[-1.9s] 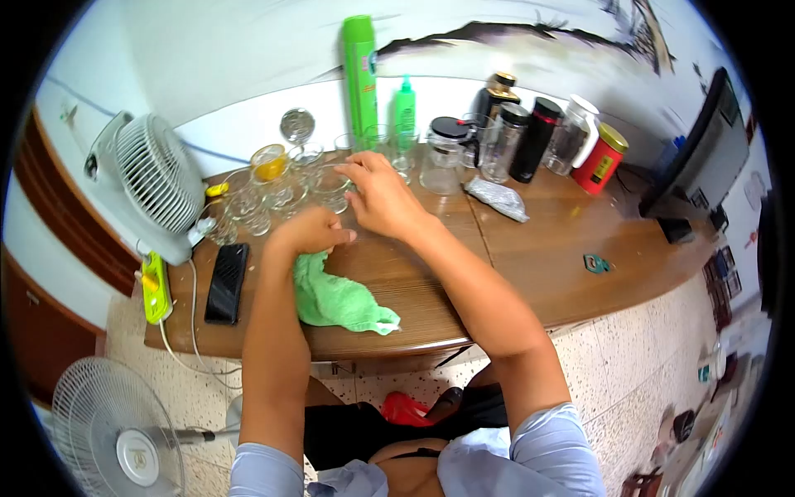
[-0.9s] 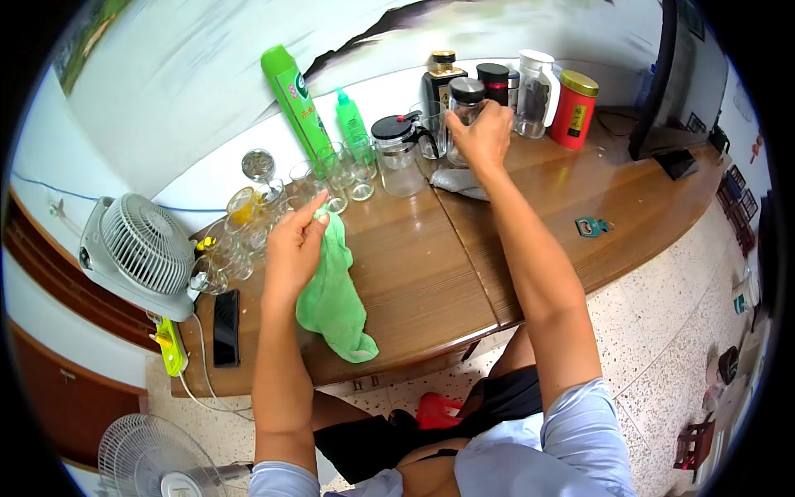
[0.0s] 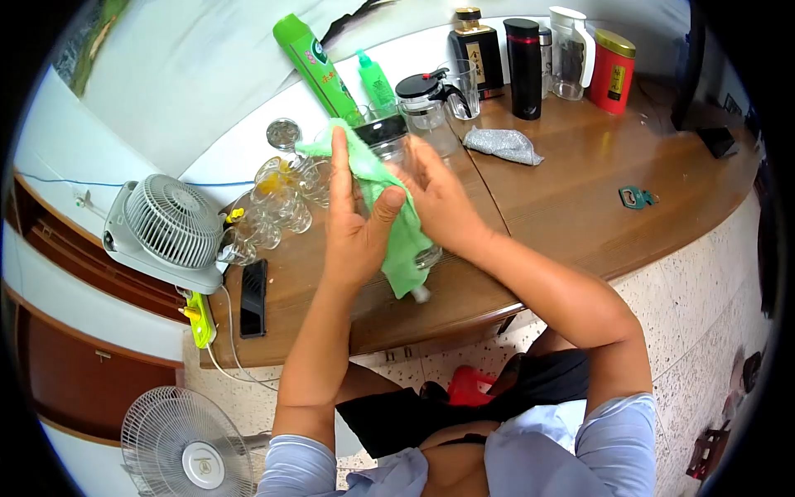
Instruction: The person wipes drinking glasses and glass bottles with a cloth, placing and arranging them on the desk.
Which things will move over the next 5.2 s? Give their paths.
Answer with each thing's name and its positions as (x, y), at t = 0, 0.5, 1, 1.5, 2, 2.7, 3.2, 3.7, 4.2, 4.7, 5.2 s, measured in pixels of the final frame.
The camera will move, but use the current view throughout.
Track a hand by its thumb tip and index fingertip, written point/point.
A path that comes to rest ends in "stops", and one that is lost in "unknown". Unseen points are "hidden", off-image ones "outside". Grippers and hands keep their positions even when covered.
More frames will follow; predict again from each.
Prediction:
green cloth: (391, 211) (328, 207) (324, 229) (331, 211) (307, 232) (311, 236) (345, 225) (348, 219) (328, 226) (324, 238) (371, 229)
clear glass bottle with black lid: (400, 186) (341, 198) (331, 223) (341, 213) (335, 217) (359, 219) (378, 203) (390, 197) (343, 206) (343, 216) (355, 159)
left hand: (403, 186)/(336, 130) (257, 168)/(297, 150) (235, 191)/(281, 139) (278, 172)/(286, 146) (219, 185)/(259, 143) (282, 168)/(314, 178) (322, 165)/(330, 162) (317, 180)/(313, 167) (279, 204)/(261, 151) (281, 221)/(268, 136) (319, 185)/(373, 167)
right hand: (382, 171)/(390, 135) (373, 254)/(371, 163) (375, 275)/(349, 261) (375, 261)/(369, 209) (387, 281)/(363, 222) (414, 209)/(374, 173) (422, 202)/(393, 171) (429, 212)/(407, 169) (403, 239)/(381, 196) (397, 292)/(380, 252) (383, 255)/(382, 211)

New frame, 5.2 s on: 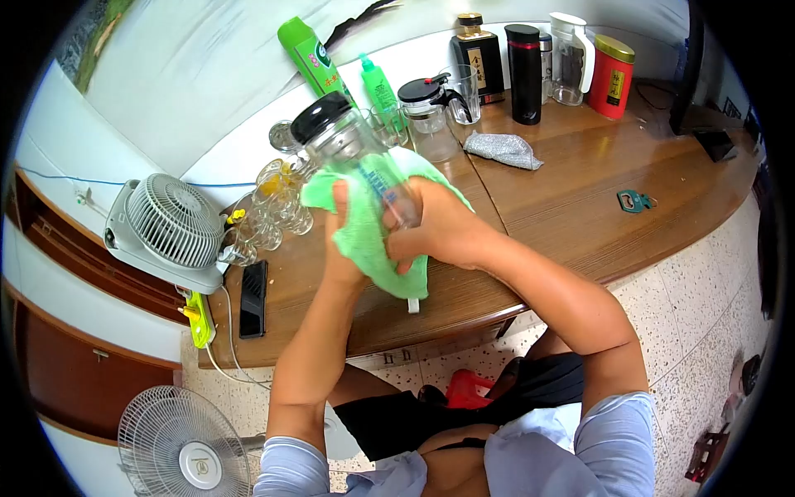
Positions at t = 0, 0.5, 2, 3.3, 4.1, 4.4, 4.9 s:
green cloth: (373, 230) (330, 221) (383, 259) (328, 163) (372, 200) (343, 251) (373, 221)
clear glass bottle with black lid: (358, 162) (343, 205) (324, 223) (368, 221) (385, 235) (322, 205) (355, 221)
left hand: (322, 186)/(375, 169) (255, 180)/(282, 151) (244, 194)/(315, 149) (312, 167)/(347, 157) (341, 168)/(363, 162) (268, 168)/(301, 165) (293, 169)/(329, 161)
right hand: (385, 255)/(383, 213) (374, 270)/(388, 201) (373, 209)/(360, 207) (319, 166)/(326, 149) (355, 180)/(359, 173) (338, 246)/(342, 235) (351, 190)/(362, 188)

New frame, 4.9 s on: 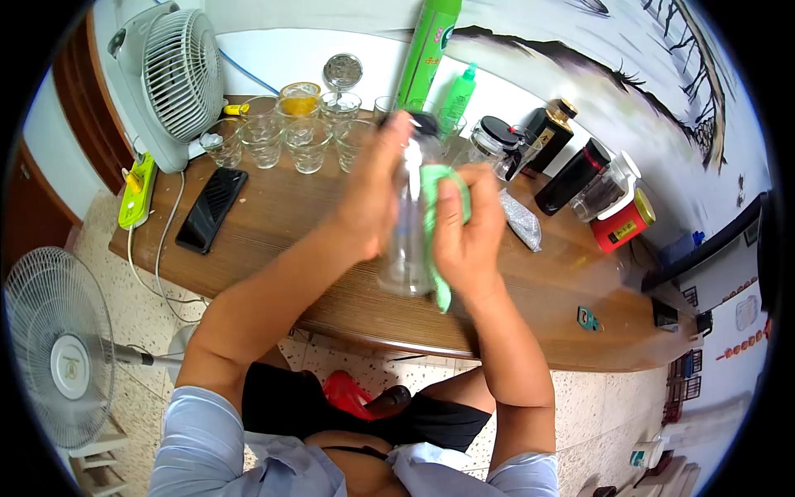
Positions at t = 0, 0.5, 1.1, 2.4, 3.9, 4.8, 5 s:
green cloth: (439, 224) (453, 241) (406, 253) (422, 247) (432, 240) (424, 268) (418, 273)
clear glass bottle with black lid: (409, 207) (422, 238) (403, 186) (409, 217) (409, 210) (411, 225) (409, 224)
left hand: (394, 119)/(419, 136) (447, 159)/(451, 156) (377, 102)/(418, 125) (394, 126)/(433, 142) (432, 188)/(440, 130) (411, 173)/(444, 158) (406, 168)/(444, 157)
right hand: (440, 183)/(447, 187) (474, 172)/(475, 179) (408, 207)/(420, 204) (423, 193)/(443, 190) (487, 171)/(455, 153) (455, 200)/(427, 191) (441, 193)/(419, 191)

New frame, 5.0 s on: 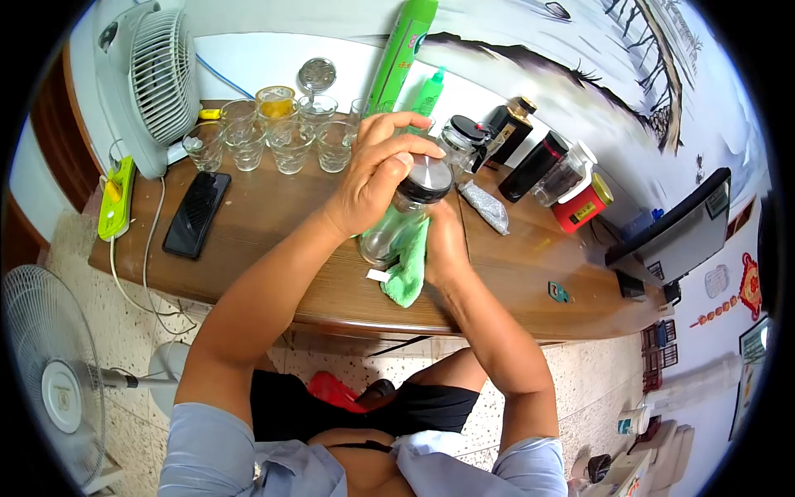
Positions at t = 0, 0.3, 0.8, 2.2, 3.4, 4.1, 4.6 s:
green cloth: (407, 258) (436, 218) (424, 243) (405, 244) (436, 220) (463, 192) (473, 232)
clear glass bottle with black lid: (405, 211) (405, 212) (409, 214) (443, 215) (424, 203) (425, 226) (433, 219)
left hand: (404, 163)/(432, 153) (404, 161)/(432, 157) (403, 162)/(430, 166) (433, 195)/(443, 177) (424, 173)/(413, 152) (446, 248)/(453, 199) (437, 239)/(433, 189)
right hand: (424, 185)/(403, 184) (462, 144)/(433, 138) (436, 155)/(407, 158) (416, 176)/(386, 190) (462, 168)/(433, 164) (450, 184)/(459, 160) (470, 156)/(461, 186)

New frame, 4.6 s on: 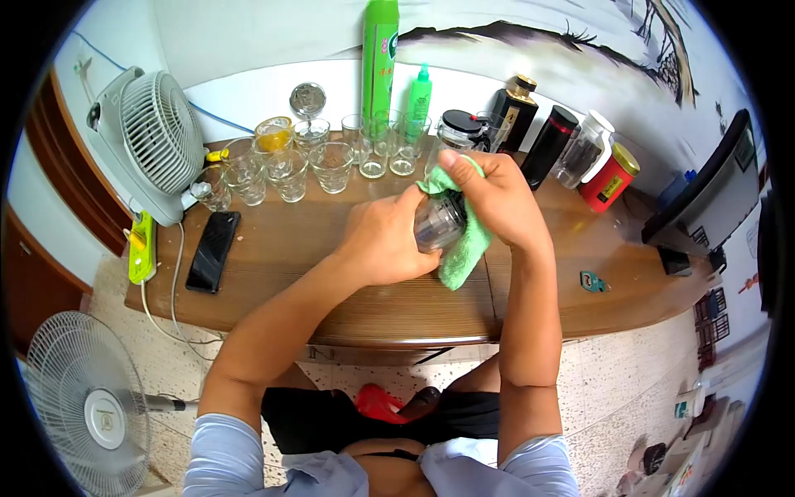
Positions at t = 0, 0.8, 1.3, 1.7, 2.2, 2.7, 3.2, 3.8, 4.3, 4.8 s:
green cloth: (465, 236) (446, 254) (474, 253) (462, 243) (445, 202) (467, 219) (369, 250) (358, 238) (449, 206) (416, 225)
clear glass bottle with black lid: (429, 227) (430, 227) (418, 276) (423, 220) (408, 199) (421, 228) (390, 181) (382, 185) (420, 218) (369, 178)
left hand: (436, 248)/(424, 195) (427, 255)/(410, 208) (444, 303)/(457, 271) (415, 244)/(410, 198) (410, 218)/(389, 187) (451, 224)/(441, 205) (360, 140)/(403, 167) (355, 144)/(399, 156) (411, 167)/(431, 169) (333, 146)/(364, 129)
right hand: (445, 155)/(446, 189) (433, 184)/(448, 192) (466, 220)/(456, 193) (441, 195)/(456, 177) (419, 177)/(442, 155) (476, 150)/(457, 131) (379, 259)/(360, 248) (377, 244)/(361, 236) (462, 166)/(449, 141) (405, 245)/(402, 172)

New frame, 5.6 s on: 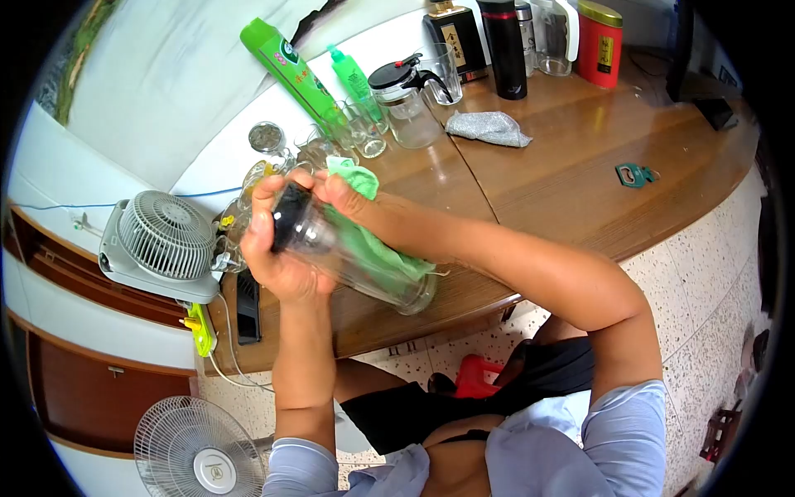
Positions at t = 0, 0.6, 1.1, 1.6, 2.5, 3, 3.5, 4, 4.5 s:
green cloth: (370, 236) (349, 216) (373, 208) (338, 234) (359, 205) (390, 197) (412, 229) (379, 224) (410, 260)
clear glass bottle with black lid: (350, 252) (326, 235) (353, 233) (370, 213) (422, 120) (399, 156) (408, 152) (384, 182) (392, 171)
left hand: (250, 222)/(275, 179) (275, 209)/(274, 184) (308, 212)/(303, 163) (282, 175)/(319, 149) (293, 214)/(316, 164) (415, 213)/(394, 167) (365, 185)/(421, 187) (311, 147)/(367, 152) (413, 248)/(401, 232)
right hand: (332, 176)/(308, 202) (332, 235)/(326, 156) (343, 179)/(337, 143) (340, 230)/(333, 137) (393, 98)/(415, 54) (357, 141)/(387, 88) (376, 94)/(391, 88) (340, 165)/(358, 124) (361, 130)/(371, 109)

